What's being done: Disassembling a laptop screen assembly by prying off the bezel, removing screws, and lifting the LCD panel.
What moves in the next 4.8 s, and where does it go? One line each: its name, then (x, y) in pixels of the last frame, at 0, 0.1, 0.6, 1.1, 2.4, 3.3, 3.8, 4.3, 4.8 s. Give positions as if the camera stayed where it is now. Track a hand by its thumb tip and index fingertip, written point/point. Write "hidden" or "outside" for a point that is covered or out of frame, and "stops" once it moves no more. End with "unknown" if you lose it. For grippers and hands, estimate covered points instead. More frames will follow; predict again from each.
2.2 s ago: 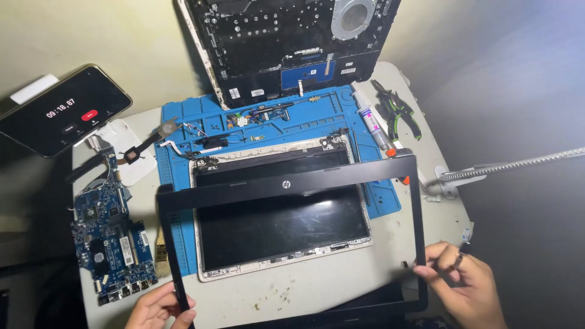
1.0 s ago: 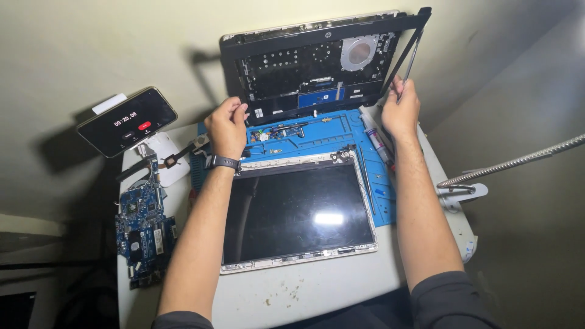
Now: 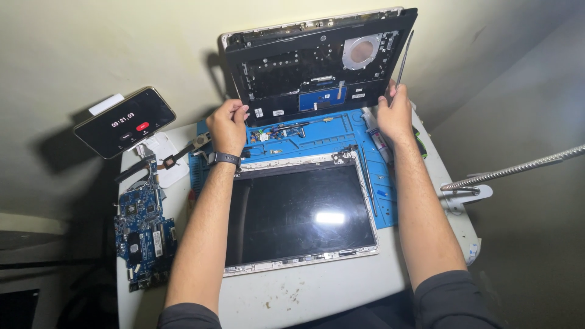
flat metal pry tool: (403, 62) (401, 61) (396, 65) (323, 129) (348, 132) (319, 136) (312, 139) hidden hidden
left hand: (244, 107)/(244, 103) (242, 105)/(241, 101) (241, 108)/(238, 105) (288, 153)/(281, 140) (273, 188)/(271, 186) stops
right hand: (384, 97)/(390, 96) (382, 97)/(388, 97) (385, 94)/(392, 96) (342, 152)/(339, 168) (365, 139)/(358, 138) (341, 130)/(332, 131) (327, 129)/(326, 122) (309, 131)/(301, 123) (310, 128)/(303, 123)

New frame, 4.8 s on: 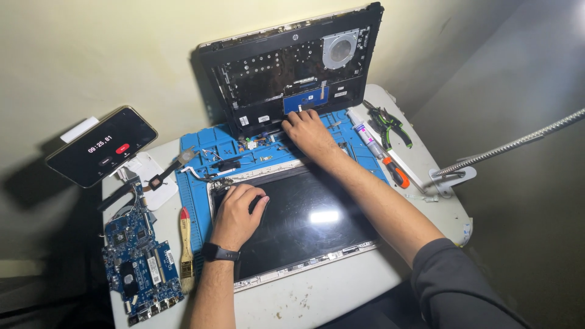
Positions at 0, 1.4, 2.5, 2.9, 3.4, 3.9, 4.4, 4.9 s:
precision screwdriver with blue cap: hidden (343, 85) (231, 210) (180, 183) (180, 149) (169, 161) (170, 161) (183, 209)
left hand: (265, 198)/(264, 195) (265, 198)/(265, 195) (181, 194)/(219, 196) (210, 197)/(206, 197) (195, 193)/(207, 178) (189, 184)/(195, 181) (198, 172)/(195, 180) (206, 214)/(206, 205)
right hand: (297, 131)/(288, 126) (340, 87)/(334, 88) (297, 215)/(297, 199) (340, 248)/(345, 217) (341, 264)/(346, 231) (337, 253)/(340, 224) (334, 246)/(338, 219) (338, 253)/(342, 221)

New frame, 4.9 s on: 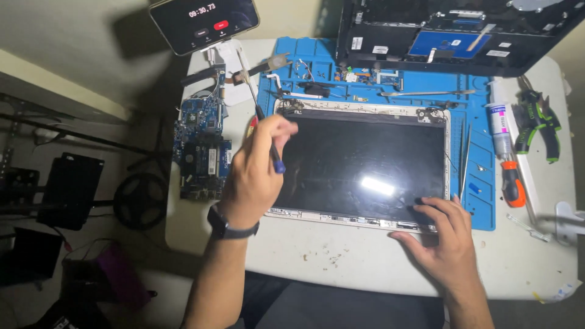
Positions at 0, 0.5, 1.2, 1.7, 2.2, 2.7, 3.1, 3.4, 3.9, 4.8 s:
precision screwdriver with blue cap: (262, 119) (221, 169) (230, 196) (228, 197) (229, 198) (248, 201) (268, 208) hidden hidden hidden
left hand: (283, 136)/(288, 126) (227, 167)/(242, 170) (233, 194)/(234, 195) (231, 195)/(233, 196) (234, 195)/(235, 197) (264, 207)/(254, 196) (261, 214)/(251, 212) (256, 215)/(252, 236) (257, 214)/(251, 237) (248, 206)/(257, 232)

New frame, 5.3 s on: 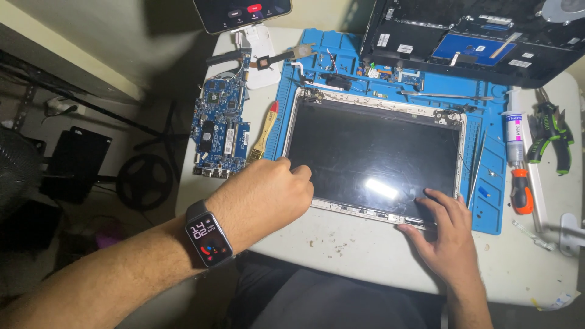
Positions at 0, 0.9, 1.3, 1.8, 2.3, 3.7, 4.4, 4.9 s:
precision screwdriver with blue cap: hidden hidden hidden hidden hidden hidden (289, 185) (338, 209)
left hand: (272, 185)/(283, 204) (274, 183)/(278, 206) (276, 184)/(282, 201) (270, 177)/(273, 200) (274, 183)/(280, 204) (276, 186)/(283, 206) (287, 181)/(267, 188) (326, 201)/(323, 208)
right hand: (400, 230)/(418, 201) (400, 229)/(419, 201) (400, 230)/(420, 201) (399, 229)/(419, 202) (399, 229)/(419, 202) (400, 229)/(420, 201) (406, 224)/(425, 202) (403, 225)/(403, 219)

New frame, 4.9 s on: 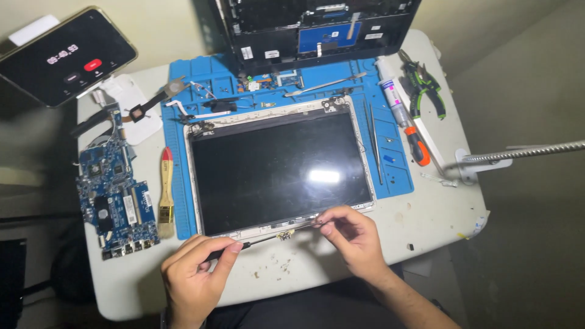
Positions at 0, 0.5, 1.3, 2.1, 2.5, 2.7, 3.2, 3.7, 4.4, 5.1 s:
precision screwdriver with blue cap: (251, 244) (261, 236) (259, 232) (261, 232) (261, 232) (258, 231) (249, 209) (356, 190) (362, 193) hidden
left hand: (236, 242)/(236, 249) (246, 235)/(244, 238) (248, 230)/(246, 232) (253, 233)/(251, 235) (253, 233)/(250, 236) (251, 233)/(250, 235) (249, 211)/(244, 203) (352, 177)/(344, 188) (358, 180)/(345, 192) (397, 220)/(374, 228)
right hand: (323, 227)/(322, 221) (327, 221)/(324, 219) (401, 166)/(396, 169) (405, 157)/(403, 155) (399, 159)/(398, 153) (404, 161)/(402, 151) (382, 203)/(380, 192) (381, 206)/(379, 201) (377, 206)/(375, 201) (379, 211)/(379, 215)

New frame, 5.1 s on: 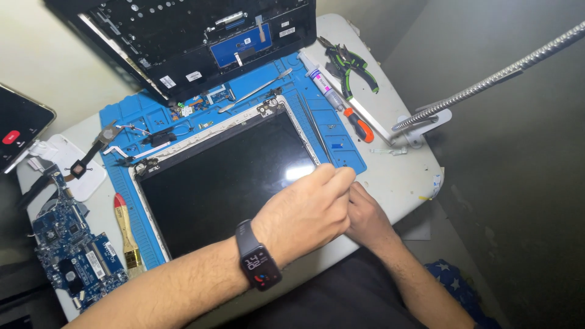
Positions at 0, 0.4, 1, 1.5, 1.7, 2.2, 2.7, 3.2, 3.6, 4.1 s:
left hand: (339, 207)/(323, 219) (338, 198)/(322, 214) (330, 195)/(318, 202) (328, 186)/(320, 195) (328, 188)/(319, 199) (319, 186)/(309, 190) (325, 186)/(313, 190) (329, 185)/(320, 189) stops
right hand: (333, 200)/(334, 203) (336, 201)/(336, 200) (328, 208)/(336, 201) (330, 206)/(339, 209) (338, 194)/(342, 196) (353, 177)/(350, 174) (326, 204)/(330, 199) (332, 201)/(336, 199) stops

